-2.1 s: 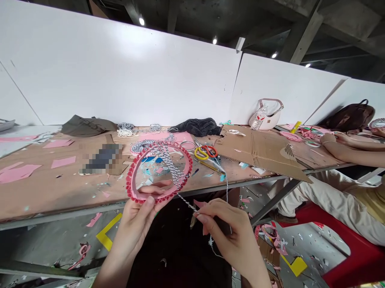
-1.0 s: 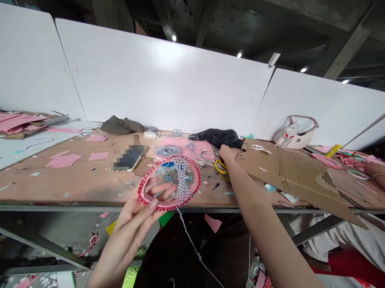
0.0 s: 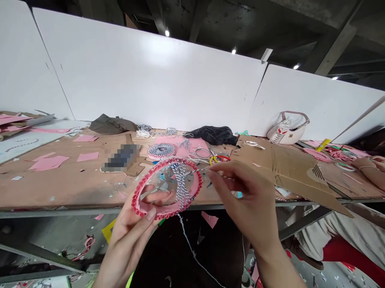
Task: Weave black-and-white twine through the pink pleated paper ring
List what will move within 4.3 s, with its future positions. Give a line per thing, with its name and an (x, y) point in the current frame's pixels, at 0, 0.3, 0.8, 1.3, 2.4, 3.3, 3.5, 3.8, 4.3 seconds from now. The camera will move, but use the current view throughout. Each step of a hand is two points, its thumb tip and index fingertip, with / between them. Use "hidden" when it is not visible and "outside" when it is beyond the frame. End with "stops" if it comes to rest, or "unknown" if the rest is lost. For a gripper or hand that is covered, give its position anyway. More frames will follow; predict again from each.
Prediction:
pink pleated paper ring: (167, 189) (164, 189) (163, 190) (161, 191) (161, 191) (166, 197) (166, 197) (168, 201) (173, 204)
long thin metal needle: (202, 167) (201, 176) (196, 168) (193, 169) (190, 167) (195, 165) (196, 165) hidden hidden
left hand: (156, 203)/(147, 182) (156, 206)/(145, 185) (156, 207)/(144, 185) (157, 207)/(147, 188) (158, 211)/(150, 192) (162, 216)/(153, 197) (160, 216)/(153, 199) (167, 221)/(154, 208) (172, 224)/(160, 213)
right hand: (212, 171)/(208, 174) (209, 178)/(204, 179) (203, 175)/(198, 177) (199, 176)/(196, 177) (195, 171)/(193, 172) (202, 174)/(196, 166) (202, 174)/(195, 165) (205, 176)/(197, 162) (207, 182)/(205, 158)

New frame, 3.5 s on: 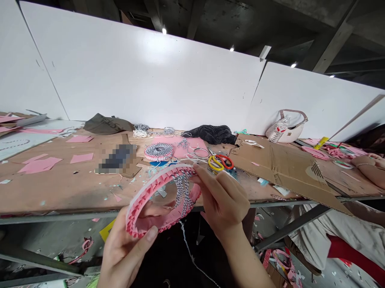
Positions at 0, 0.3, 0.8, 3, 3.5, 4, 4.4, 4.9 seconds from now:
pink pleated paper ring: (162, 201) (165, 205) (169, 208) hidden (156, 207) (155, 208) (148, 205) (169, 209)
black-and-white twine: (186, 242) (188, 241) (191, 242) (193, 188) (183, 179) (197, 173) (223, 206) (207, 252)
left hand: (156, 222)/(148, 203) (163, 226)/(150, 213) (168, 230)/(156, 217) unknown
right hand: (200, 176)/(192, 167) (203, 178)/(194, 164) (205, 184)/(203, 159) (226, 142)/(225, 137) (194, 171)/(185, 174) (217, 151)/(219, 156) (271, 201)/(261, 204) (207, 220)/(197, 197)

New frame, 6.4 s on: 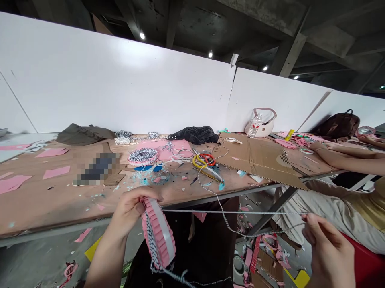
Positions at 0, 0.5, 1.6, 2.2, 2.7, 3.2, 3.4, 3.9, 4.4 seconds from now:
pink pleated paper ring: (158, 234) (170, 243) (172, 243) (172, 253) (151, 259) (173, 254) (175, 252) (164, 256) (166, 259)
black-and-white twine: (226, 212) (174, 257) (173, 252) (199, 212) (247, 229) (208, 264) (209, 276) (223, 215) (206, 258)
left hand: (147, 204)/(160, 201) (171, 219)/(180, 212) (175, 216)/(181, 214) (175, 225)/(183, 223) (123, 244)/(158, 226) (175, 224)/(186, 223) (178, 222)/(186, 222) (160, 225)/(175, 221) (165, 225)/(177, 222)
right hand: (303, 216)/(304, 218) (184, 230)/(174, 224) (183, 232)/(179, 228) (215, 196)/(214, 197) (355, 215)/(358, 210) (255, 212)/(246, 204) (188, 239)/(176, 234) (276, 205)/(278, 203) (305, 223)/(306, 217)

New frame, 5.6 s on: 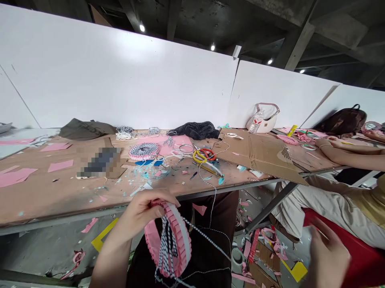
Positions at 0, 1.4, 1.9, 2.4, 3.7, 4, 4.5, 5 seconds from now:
pink pleated paper ring: (168, 238) (167, 234) (158, 230) (168, 230) (168, 231) (166, 231) (160, 231) (171, 231)
black-and-white twine: (208, 238) (199, 251) (202, 255) (205, 260) (187, 204) (195, 205) (200, 229) (208, 264)
left hand: (171, 209)/(179, 207) (171, 204)/(175, 203) (152, 200)/(162, 199) (167, 199)/(173, 199) (172, 200)/(177, 199) (168, 199)/(173, 200) (158, 197)/(166, 197) (174, 199)/(178, 201)
right hand: (305, 219)/(304, 214) (182, 220)/(172, 212) unknown

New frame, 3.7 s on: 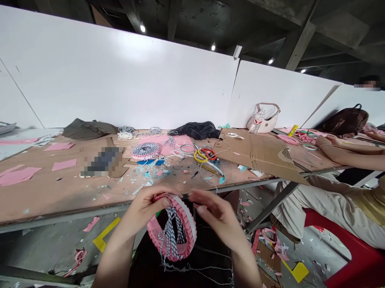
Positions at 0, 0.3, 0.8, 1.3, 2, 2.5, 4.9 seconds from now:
pink pleated paper ring: (171, 227) (169, 228) (164, 228) (175, 227) (167, 225) (172, 227) (162, 204)
black-and-white twine: (189, 202) (197, 203) (203, 226) (211, 260) (231, 201) (209, 243) (211, 222)
left hand: (175, 198)/(180, 197) (171, 197)/(175, 198) (161, 194)/(169, 195) (178, 197)/(181, 199) (167, 193)/(171, 195) (172, 197)/(177, 198) (162, 182)/(165, 177)
right hand: (205, 205)/(198, 193) (207, 199)/(198, 201) unknown

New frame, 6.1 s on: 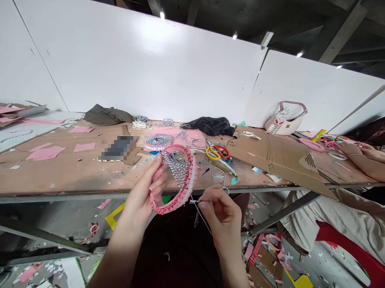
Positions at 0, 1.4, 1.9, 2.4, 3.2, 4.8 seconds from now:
pink pleated paper ring: (174, 179) (182, 183) (185, 185) (184, 182) (162, 178) (161, 173)
black-and-white twine: (196, 214) (200, 214) (201, 213) (201, 214) (207, 183) (191, 185)
long thin metal needle: (203, 217) (193, 193) (198, 188) (187, 193) hidden hidden
left hand: (165, 154)/(159, 169) (176, 180)/(171, 181) (177, 168)/(176, 178) (180, 162)/(175, 178) (159, 160)/(158, 164) (151, 190)/(158, 178)
right hand: (199, 201)/(200, 204) (200, 195)/(195, 193) (201, 195)/(206, 197) (196, 197)/(197, 181) (261, 168)/(259, 172) (174, 189)/(173, 177)

